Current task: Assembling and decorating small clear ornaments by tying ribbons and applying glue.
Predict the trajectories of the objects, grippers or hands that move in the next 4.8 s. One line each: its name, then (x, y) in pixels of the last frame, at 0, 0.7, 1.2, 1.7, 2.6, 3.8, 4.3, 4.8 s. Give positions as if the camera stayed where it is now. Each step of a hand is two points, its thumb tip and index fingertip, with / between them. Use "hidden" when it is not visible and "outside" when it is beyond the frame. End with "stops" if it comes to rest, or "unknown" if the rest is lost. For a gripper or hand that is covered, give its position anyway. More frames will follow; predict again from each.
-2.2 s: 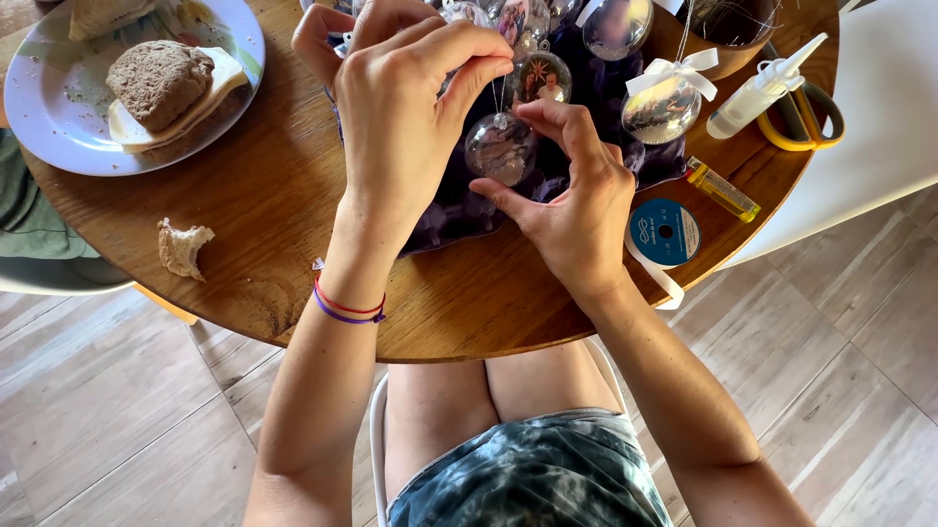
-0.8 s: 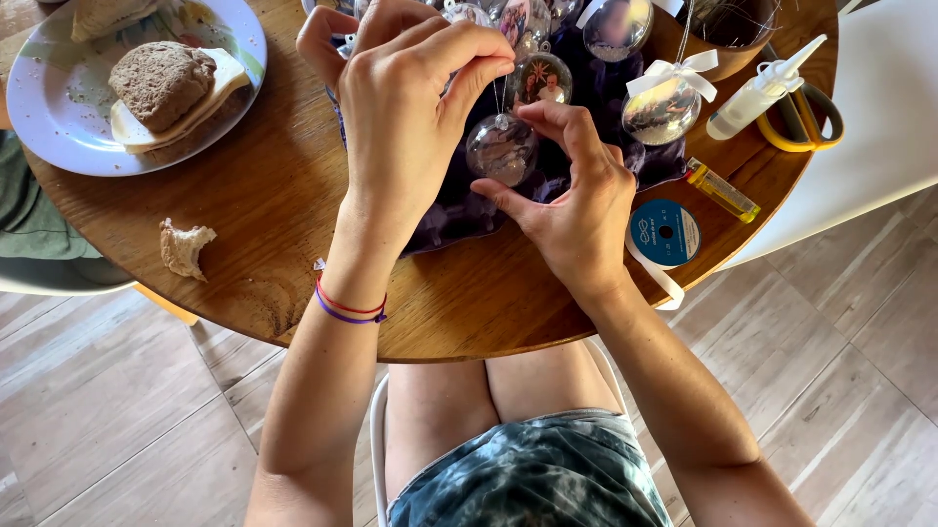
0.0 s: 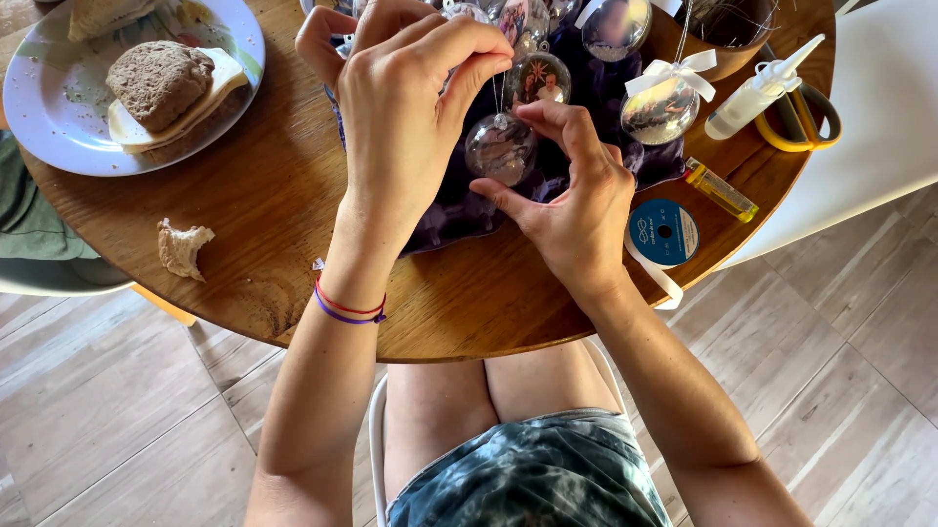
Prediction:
left hand: (507, 46)/(502, 54) (504, 38)/(505, 61) (502, 36)/(507, 62) (499, 20)/(497, 52) outside unknown
right hand: (468, 183)/(529, 118) (469, 186)/(532, 117) (467, 186)/(531, 118) (470, 186)/(531, 118) (527, 142)/(569, 103) outside outside unknown

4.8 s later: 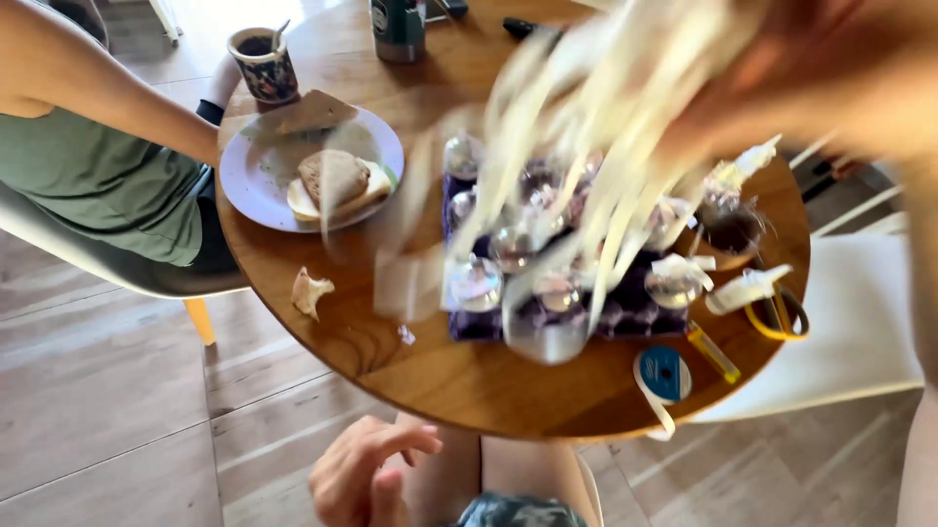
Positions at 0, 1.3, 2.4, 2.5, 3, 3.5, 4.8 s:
bunch of cream ribbon strips: (601, 161) (532, 385) (532, 385) (532, 385) (523, 368) (448, 320) (559, 337)
purple egg tray holding ornaments: (564, 249) (567, 250) (561, 221) (560, 219) (560, 207) stops
left hand: (384, 471)/(433, 438) (566, 364)/(565, 350) (530, 323)/(546, 307) (526, 322)/(543, 302) (535, 324)/(557, 309) (525, 212)/(526, 213) (415, 362)/(405, 355)
right hand: (772, 173)/(756, 117) (685, 347)/(682, 335) (658, 297)/(661, 288) (658, 294)/(657, 285) (643, 353)/(654, 305) (587, 477)/(603, 491) (533, 425)/(524, 393)

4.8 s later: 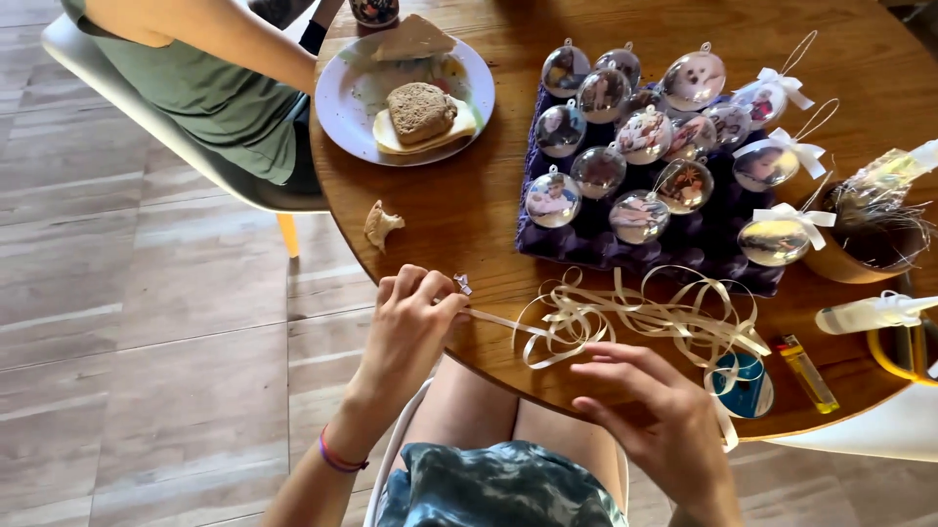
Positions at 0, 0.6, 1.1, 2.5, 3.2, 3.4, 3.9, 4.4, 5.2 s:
bunch of cream ribbon strips: (623, 319) (659, 318) stops
left hand: (469, 314)/(461, 305) (581, 322)/(587, 316) (609, 334)/(611, 334) (604, 295)/(600, 291) (611, 321)/(616, 305) (624, 349)/(630, 336) (627, 361)/(624, 350) (620, 347)/(612, 334) (635, 341)/(636, 328)
right hand: (578, 405)/(575, 371) (563, 335)/(596, 260) (612, 339)/(623, 331) (614, 324)/(621, 328) (635, 333)/(648, 314) (639, 327)/(650, 329) (633, 336)/(635, 332) (615, 348)/(627, 332) (636, 350)/(645, 336)

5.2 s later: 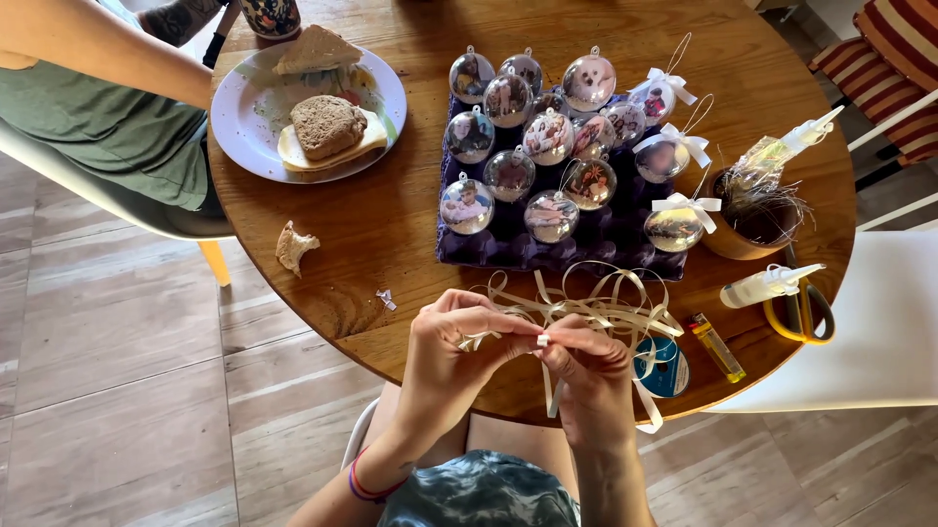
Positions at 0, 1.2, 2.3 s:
bunch of cream ribbon strips: (583, 315) (582, 312) (606, 303)
left hand: (539, 343)/(538, 331) (522, 308)/(514, 306) (539, 319)/(541, 327)
right hand: (546, 352)/(552, 337) (528, 329)/(551, 320) (547, 329)/(552, 317)

